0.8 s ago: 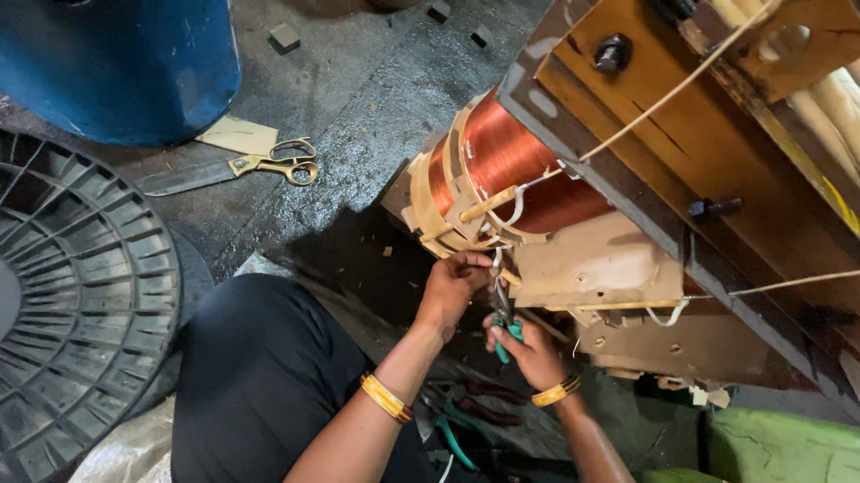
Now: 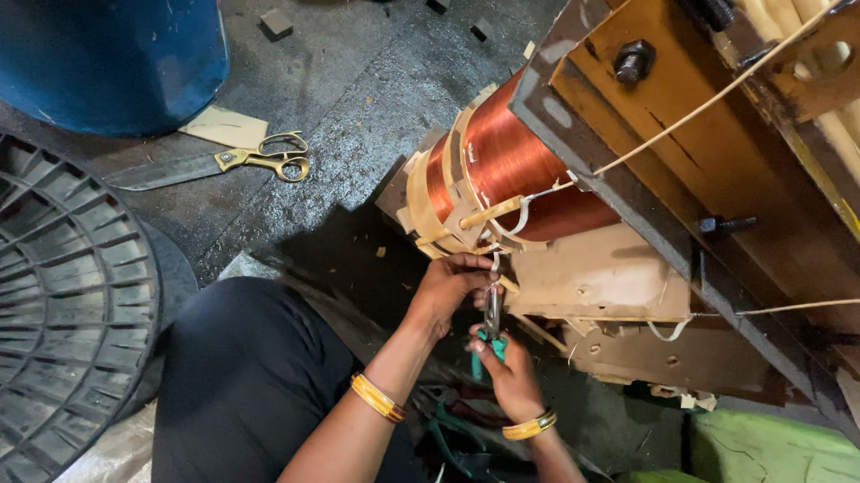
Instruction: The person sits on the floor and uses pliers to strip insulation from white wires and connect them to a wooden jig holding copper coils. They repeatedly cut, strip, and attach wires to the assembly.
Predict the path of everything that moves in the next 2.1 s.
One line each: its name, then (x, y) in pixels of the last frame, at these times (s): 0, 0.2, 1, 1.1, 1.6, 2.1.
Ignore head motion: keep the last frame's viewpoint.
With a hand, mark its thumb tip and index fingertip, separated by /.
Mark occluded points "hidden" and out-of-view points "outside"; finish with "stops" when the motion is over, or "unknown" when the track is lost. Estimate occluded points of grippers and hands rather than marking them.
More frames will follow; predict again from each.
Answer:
green-handled pliers: (492, 333) (498, 332) (501, 339) (515, 344) (510, 319) (519, 318)
left hand: (490, 278)/(491, 266) (493, 277)/(490, 265) (495, 280)/(495, 268) (496, 280)/(496, 268) (496, 276)/(498, 266) (510, 276)/(510, 263)
right hand: (478, 344)/(474, 335) (484, 341)/(481, 336) (489, 354)/(480, 350) (501, 350)/(499, 341) (503, 343)/(525, 311) (510, 328)/(531, 313)

